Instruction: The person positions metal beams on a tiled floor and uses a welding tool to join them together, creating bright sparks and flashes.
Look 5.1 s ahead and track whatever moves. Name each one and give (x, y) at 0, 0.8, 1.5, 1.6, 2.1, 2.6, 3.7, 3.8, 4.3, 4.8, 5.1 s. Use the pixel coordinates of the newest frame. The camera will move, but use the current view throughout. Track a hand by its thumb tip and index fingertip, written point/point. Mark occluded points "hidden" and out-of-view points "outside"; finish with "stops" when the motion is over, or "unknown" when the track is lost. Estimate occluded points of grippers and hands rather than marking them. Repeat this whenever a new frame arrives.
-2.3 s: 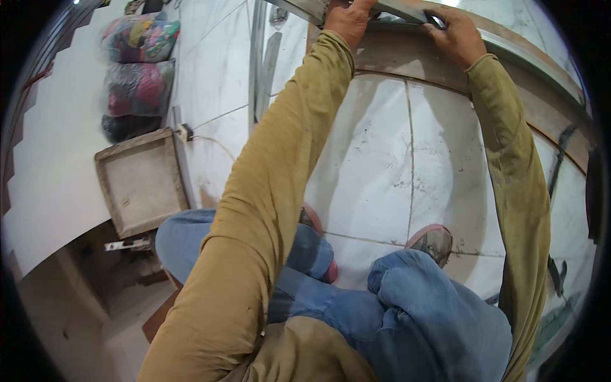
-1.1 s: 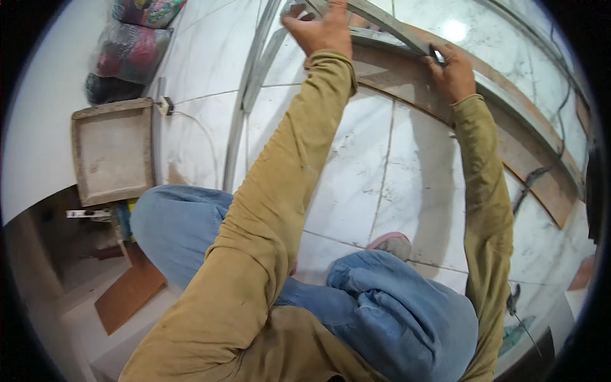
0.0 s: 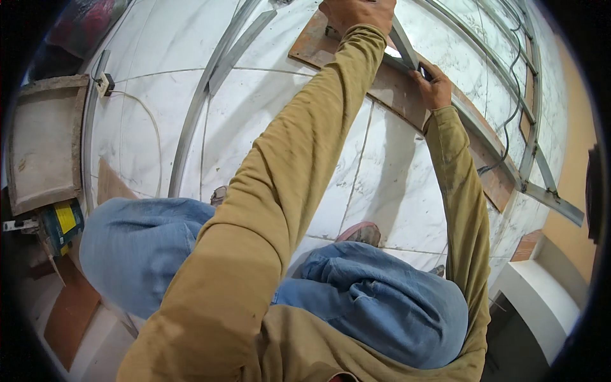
short grey metal bar: (400, 40) (402, 40) (404, 39) (405, 41) (403, 40) hidden (408, 48) (409, 49) (390, 3) (391, 4) (392, 23)
left hand: outside outside outside outside (397, 0)/outside outside (388, 0)/outside (393, 1)/outside (394, 1)/outside (394, 1)/outside (385, 24)/outside

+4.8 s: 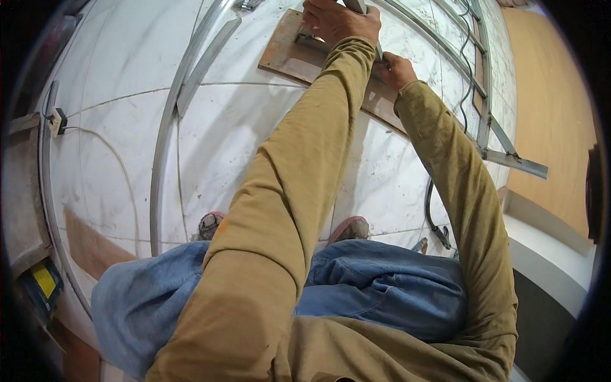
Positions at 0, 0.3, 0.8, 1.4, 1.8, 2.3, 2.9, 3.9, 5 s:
short grey metal bar: (361, 9) (360, 26) (363, 22) (344, 108) (304, 123) (331, 142) stops
short grey metal bar: (205, 63) (205, 63) (218, 45) (211, 20) outside hidden hidden (487, 137) hidden
left hand: (367, 7)/outside (358, 30)/outside (209, 59)/(206, 43) (210, 18)/(210, 22) outside unknown
right hand: (370, 63)/(374, 58) (371, 63)/(372, 59) (373, 61)/(379, 55) (373, 136)/(376, 132) (343, 152)/(342, 143) (379, 199)/(377, 190) (398, 231)/(393, 228) (398, 230)/(393, 227) (404, 233)/(399, 230)

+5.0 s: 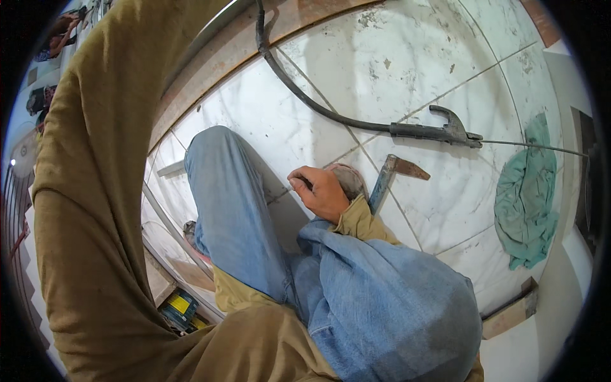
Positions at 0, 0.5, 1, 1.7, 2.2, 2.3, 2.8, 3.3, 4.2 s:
right hand: (295, 182)/(294, 180) (326, 146)/(325, 141) outside outside outside outside outside outside outside

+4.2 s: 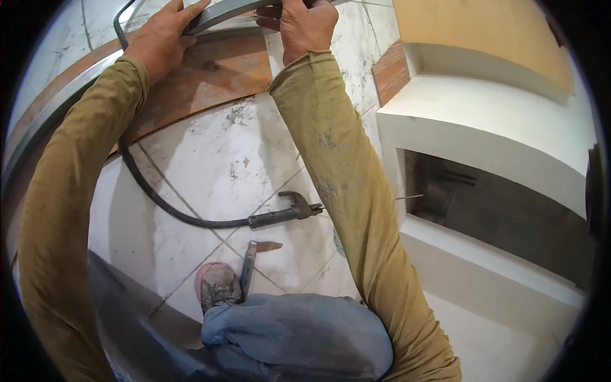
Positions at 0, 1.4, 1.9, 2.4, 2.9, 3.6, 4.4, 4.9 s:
short grey metal bar: (243, 7) (223, 4) outside outside (208, 0) outside outside outside
black welding electrode holder with rod: (286, 214) (286, 214) (286, 214) (282, 209) (334, 239) (314, 259) (298, 216) (300, 222)
left hand: (188, 34)/outside (239, 0)/outside outside outside outside (237, 4)/outside (247, 16)/outside (257, 13)/outside
right hand: outside outside (279, 216)/(273, 227) (268, 206)/(262, 210) (355, 229)/(334, 222) (307, 260)/(286, 258) (298, 210)/(280, 216) (306, 215)/(285, 224)

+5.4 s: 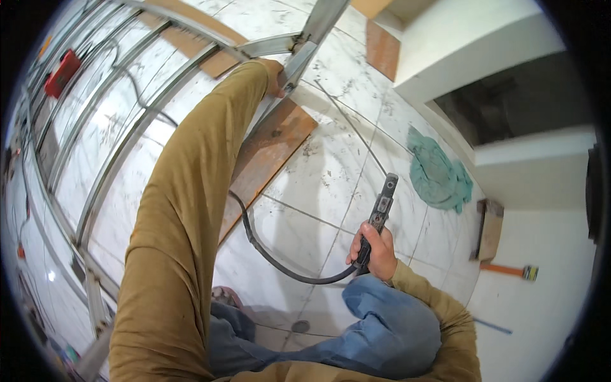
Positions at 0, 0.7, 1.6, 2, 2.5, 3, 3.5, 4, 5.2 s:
short grey metal bar: (296, 66) (298, 64) (255, 110) (261, 103) (263, 105) (263, 103) (265, 103) (263, 101) (289, 93)
black welding electrode holder with rod: (379, 216) (342, 256) (301, 274) (294, 265) (293, 260) (294, 255) (308, 255) (307, 257) (318, 271)
left hand: (277, 95)/(278, 74) (287, 90)/(282, 73) (286, 89)/(278, 76) (283, 89)/(277, 73) (283, 88)/(279, 71) (284, 90)/(281, 71) (283, 90)/(280, 71) (284, 89)/(280, 70) (290, 107)/(294, 81)
right hand: (368, 220)/(361, 234) (330, 265)/(326, 274) (285, 290)/(292, 284) (282, 284)/(291, 277) (284, 279)/(294, 274) (284, 273)/(294, 270) (291, 278)/(296, 274) (293, 277)/(297, 276) (318, 286)/(316, 291)

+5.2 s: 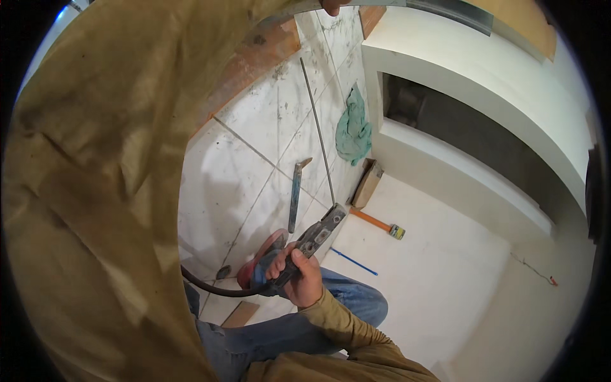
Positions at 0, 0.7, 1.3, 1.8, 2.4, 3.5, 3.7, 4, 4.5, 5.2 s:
short grey metal bar: (304, 7) (300, 4) hidden hidden hidden outside stops
black welding electrode holder with rod: (313, 240) (311, 240) (299, 217) (286, 202) (287, 200) (283, 208) (283, 207) (283, 205) (287, 208) (284, 203)
left hand: (297, 22)/outside (295, 15)/outside (308, 5)/outside (319, 2)/outside (317, 2)/outside (313, 1)/outside stops
right hand: (297, 250)/(288, 253) (294, 250)/(288, 251) (272, 241)/(272, 233) (265, 228)/(264, 220) (266, 227)/(264, 219) (265, 232)/(267, 226) (265, 232)/(267, 226) (264, 231)/(264, 226) (268, 232)/(269, 226) (264, 230)/(262, 225)

